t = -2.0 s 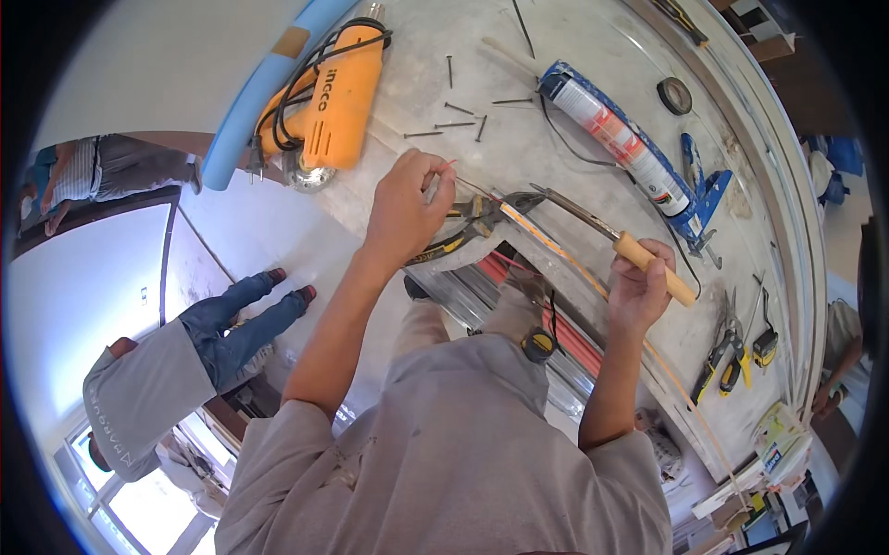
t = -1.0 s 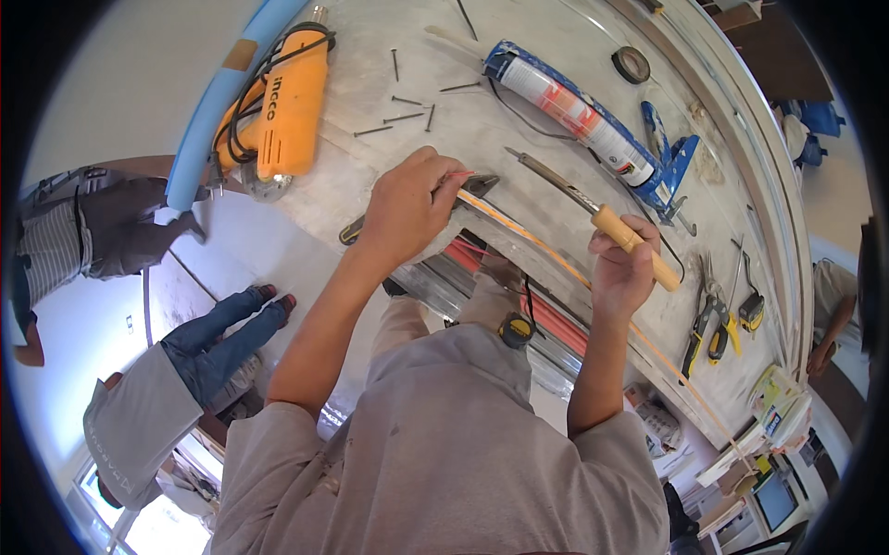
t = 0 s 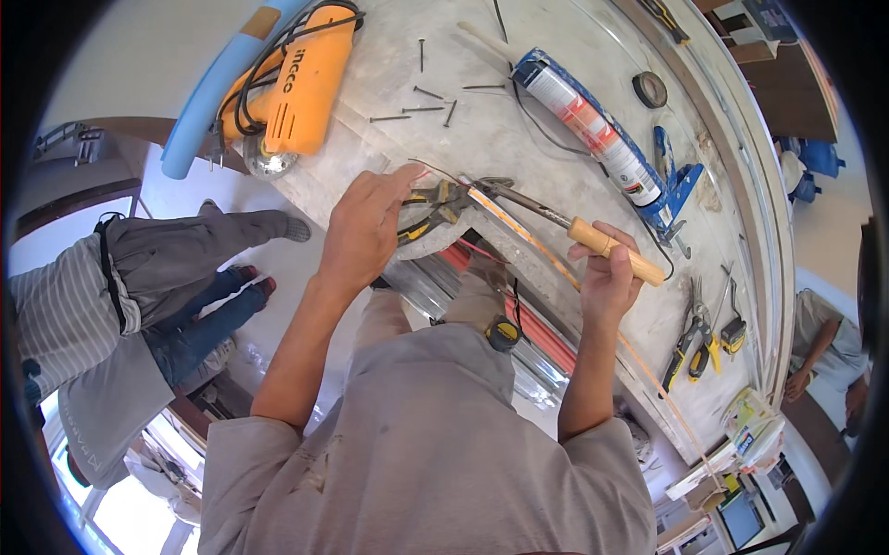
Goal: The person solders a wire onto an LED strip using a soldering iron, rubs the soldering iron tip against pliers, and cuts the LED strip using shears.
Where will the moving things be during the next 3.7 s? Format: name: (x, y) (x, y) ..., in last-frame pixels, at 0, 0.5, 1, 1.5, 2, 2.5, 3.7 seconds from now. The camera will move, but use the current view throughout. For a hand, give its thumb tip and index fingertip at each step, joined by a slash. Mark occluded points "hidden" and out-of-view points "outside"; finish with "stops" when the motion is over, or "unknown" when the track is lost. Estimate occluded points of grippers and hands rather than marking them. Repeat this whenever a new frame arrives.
short red and black wire: (424, 166) (427, 186) (428, 188) (429, 188) (430, 189) (430, 189) (444, 187)
left hand: (406, 190)/(414, 177) (413, 194)/(418, 179) (415, 194)/(420, 180) (416, 196)/(421, 182) (416, 197)/(422, 181) (417, 199)/(424, 181) (428, 196)/(437, 180)

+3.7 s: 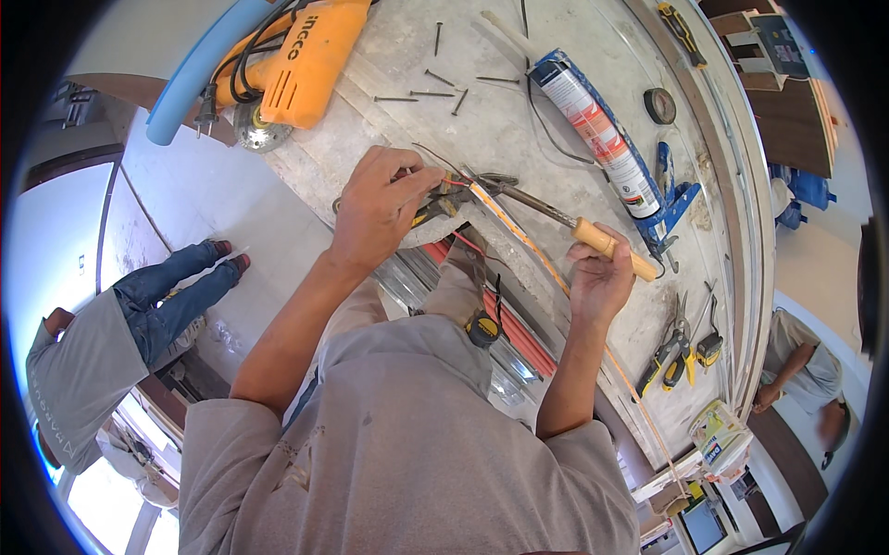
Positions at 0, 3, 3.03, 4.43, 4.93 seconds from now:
short red and black wire: (444, 176) (444, 178) (444, 179) (445, 169) (437, 157)
left hand: (427, 184)/(439, 168) (427, 185)/(441, 169) (427, 185)/(441, 169) (419, 177)/(442, 163) (412, 159)/(429, 143)
right hand: (628, 242)/(596, 221) (623, 244)/(597, 222) (623, 244)/(597, 222) (617, 270)/(601, 235) (612, 263)/(603, 235)

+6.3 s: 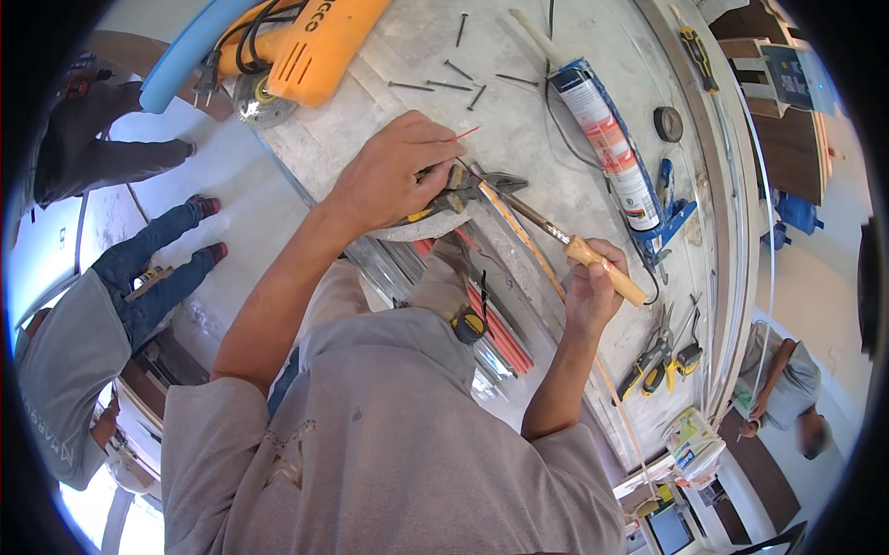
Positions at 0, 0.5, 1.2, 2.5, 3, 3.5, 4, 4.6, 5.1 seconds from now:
soldering iron with wooden handle: (574, 246) (574, 244) (578, 249) (580, 249) (584, 247) (611, 251) (588, 248) (580, 253) (578, 251)
short red and black wire: (458, 140) (459, 140) (459, 136) (461, 170) (461, 166) (491, 147) (468, 162) stops
left hand: (440, 162)/(461, 146) (444, 160)/(463, 147) (439, 153)/(462, 141) (422, 170)/(456, 157) (429, 166)/(453, 153) (476, 140)/(488, 131) (437, 155)/(463, 145) (434, 162)/(462, 148) (436, 164)/(464, 151)
right hand: (596, 266)/(593, 241) (598, 261)/(594, 240) (602, 273)/(600, 242) (602, 272)/(608, 247) (604, 271)/(610, 246) (633, 280)/(633, 252) (611, 276)/(610, 248) (605, 274)/(610, 254) (603, 273)/(608, 255)

